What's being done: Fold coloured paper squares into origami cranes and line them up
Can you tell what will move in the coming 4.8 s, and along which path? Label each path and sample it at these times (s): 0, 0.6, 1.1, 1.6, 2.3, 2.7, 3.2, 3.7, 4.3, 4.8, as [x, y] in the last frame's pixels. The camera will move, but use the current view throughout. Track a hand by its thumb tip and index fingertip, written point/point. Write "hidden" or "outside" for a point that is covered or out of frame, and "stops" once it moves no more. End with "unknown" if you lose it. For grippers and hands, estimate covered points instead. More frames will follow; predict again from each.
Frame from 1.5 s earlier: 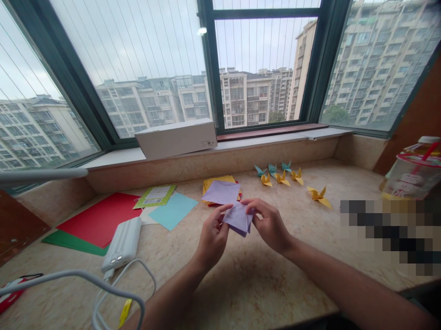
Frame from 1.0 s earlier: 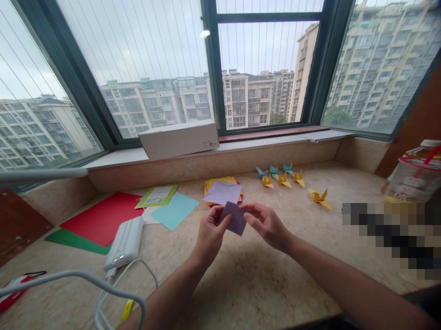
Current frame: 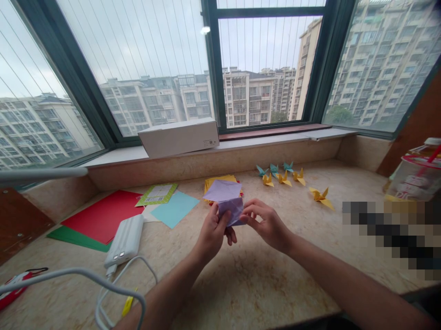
folded purple origami paper: [232, 211] [232, 210] [238, 205] [240, 206] [242, 214] [243, 220] [242, 220] [240, 217] [241, 218] [243, 215]
left hand: [234, 211]/[230, 210] [235, 211]/[233, 209] [240, 216]/[241, 214] [243, 220]/[245, 224] [239, 216]/[239, 223] [239, 217]/[238, 225] [238, 217]/[238, 224] [237, 215]/[238, 223] [237, 213]/[238, 220] [234, 212]/[237, 215]
right hand: [242, 217]/[241, 219] [243, 221]/[238, 211] [246, 209]/[247, 208] [246, 209]/[249, 210] [243, 213]/[245, 197] [245, 215]/[242, 214] [245, 218]/[245, 212] [241, 224]/[236, 217] [244, 215]/[240, 211] [246, 211]/[245, 208]

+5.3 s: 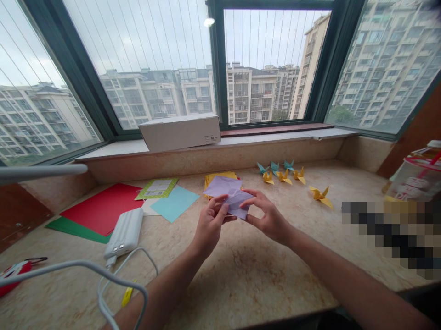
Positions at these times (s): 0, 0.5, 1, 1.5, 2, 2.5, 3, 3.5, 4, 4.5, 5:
folded purple origami paper: [237, 204] [240, 199] [239, 202] [241, 203] [246, 215] [246, 213] [244, 214] [235, 211] [231, 209] [241, 219] [236, 212]
left hand: [231, 204]/[229, 197] [236, 209]/[238, 203] [245, 217]/[245, 213] [240, 213]/[242, 220] [242, 215]/[242, 226] [238, 210]/[242, 222] [243, 216]/[243, 228] [238, 211]/[240, 219] [233, 209]/[237, 217] [244, 217]/[249, 222] [234, 208]/[238, 222]
right hand: [243, 217]/[241, 209] [248, 206]/[246, 206] [247, 207]/[247, 204] [247, 207]/[248, 197] [249, 209]/[247, 212] [251, 204]/[251, 212] [242, 215]/[243, 193] [242, 215]/[235, 208] [240, 213]/[232, 203] [240, 212]/[237, 214] [238, 218]/[235, 202]

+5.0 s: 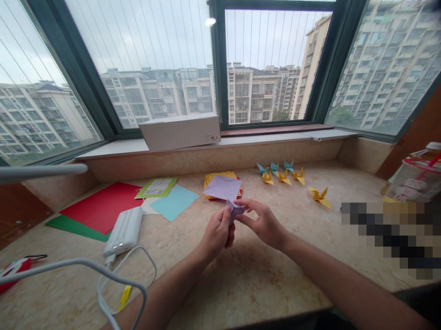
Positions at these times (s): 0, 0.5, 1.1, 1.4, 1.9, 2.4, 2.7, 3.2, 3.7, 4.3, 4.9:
folded purple origami paper: [235, 211] [233, 210] [234, 207] [233, 205] [239, 207] [244, 211] [247, 211] [248, 209] [242, 199] [243, 203] [240, 198]
left hand: [233, 207]/[237, 221] [232, 206]/[233, 224] [230, 204]/[241, 213] [230, 205]/[242, 209] [240, 213]/[239, 206] [244, 220]/[246, 207] [239, 214]/[248, 207] [242, 215]/[248, 214] [238, 207]/[241, 207] [240, 211]/[241, 212] [238, 208]/[241, 214]
right hand: [236, 217]/[234, 201] [248, 210]/[235, 202] [241, 217]/[237, 221] [241, 213]/[245, 217] [246, 207]/[246, 199] [255, 200]/[252, 199] [257, 196]/[254, 201] [256, 193]/[256, 189] [246, 201]/[239, 205] [250, 196]/[248, 199] [245, 201]/[240, 209]

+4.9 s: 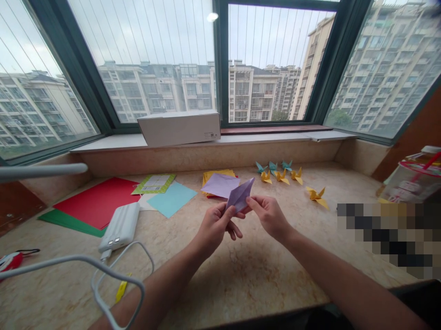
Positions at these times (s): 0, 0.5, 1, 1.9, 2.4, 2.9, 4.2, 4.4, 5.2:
folded purple origami paper: [240, 196] [244, 202] [244, 202] [234, 198] [234, 196] [236, 198] [236, 203] [240, 206] [226, 210]
left hand: [238, 206]/[240, 212] [241, 212]/[242, 216] [240, 211]/[241, 216] [223, 205]/[230, 196] [229, 213]/[233, 193] [242, 212]/[244, 214] [240, 212]/[241, 217] [244, 216]/[242, 219] [220, 202]/[229, 225]
right hand: [245, 199]/[239, 207] [260, 184]/[253, 186] [260, 184]/[253, 187] [255, 197]/[245, 194] [242, 200]/[240, 195] [241, 204]/[241, 204] [236, 211]/[238, 198] [244, 203]/[242, 208] [239, 221]/[224, 216]

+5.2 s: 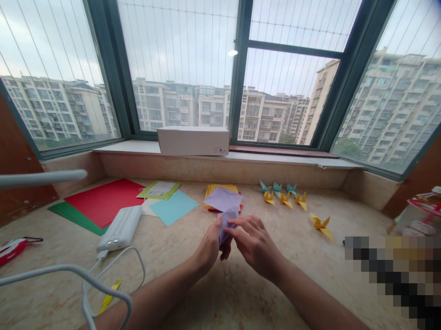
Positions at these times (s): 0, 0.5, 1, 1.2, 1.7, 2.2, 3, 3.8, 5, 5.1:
folded purple origami paper: [227, 225] [231, 225] [234, 227] [235, 226] [243, 224] [243, 226] [245, 231] [238, 227] [231, 229] [229, 228]
left hand: [221, 215]/[228, 241] [221, 214]/[230, 239] [233, 222]/[233, 239] [239, 230]/[237, 235] [237, 227]/[241, 235] [239, 228]/[244, 238] [242, 234]/[240, 244] [237, 225]/[239, 226] [242, 228]/[245, 232] [239, 225]/[243, 231]
right hand: [238, 238]/[224, 231] [236, 236]/[231, 235] [240, 229]/[239, 232] [244, 224]/[240, 223] [250, 218]/[250, 216] [251, 213]/[251, 214] [253, 210]/[253, 214] [241, 224]/[239, 221] [246, 229]/[237, 225] [244, 231]/[235, 226]

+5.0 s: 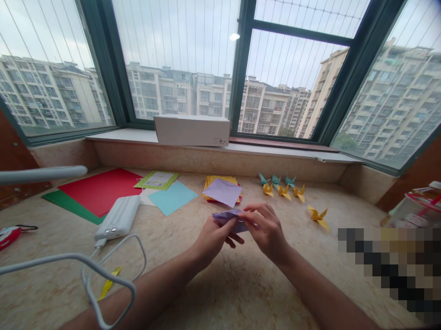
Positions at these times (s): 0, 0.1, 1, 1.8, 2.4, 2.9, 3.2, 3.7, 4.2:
folded purple origami paper: [231, 219] [229, 218] [230, 217] [226, 218] [228, 213] [229, 213] [230, 211] [232, 213] [240, 222]
left hand: [242, 218]/[244, 222] [239, 215]/[242, 221] [235, 214]/[239, 217] [236, 215]/[241, 217] [242, 221]/[244, 212] [245, 224]/[244, 214] [244, 222]/[244, 213] [242, 224]/[238, 204] [235, 220]/[238, 221]
right hand: [246, 219]/[237, 215] [244, 221]/[235, 216] [244, 228]/[233, 223] [242, 223]/[237, 219] [243, 222]/[235, 215] [242, 221]/[235, 217] [241, 221]/[234, 216] [242, 220]/[237, 216] [244, 218]/[237, 214]

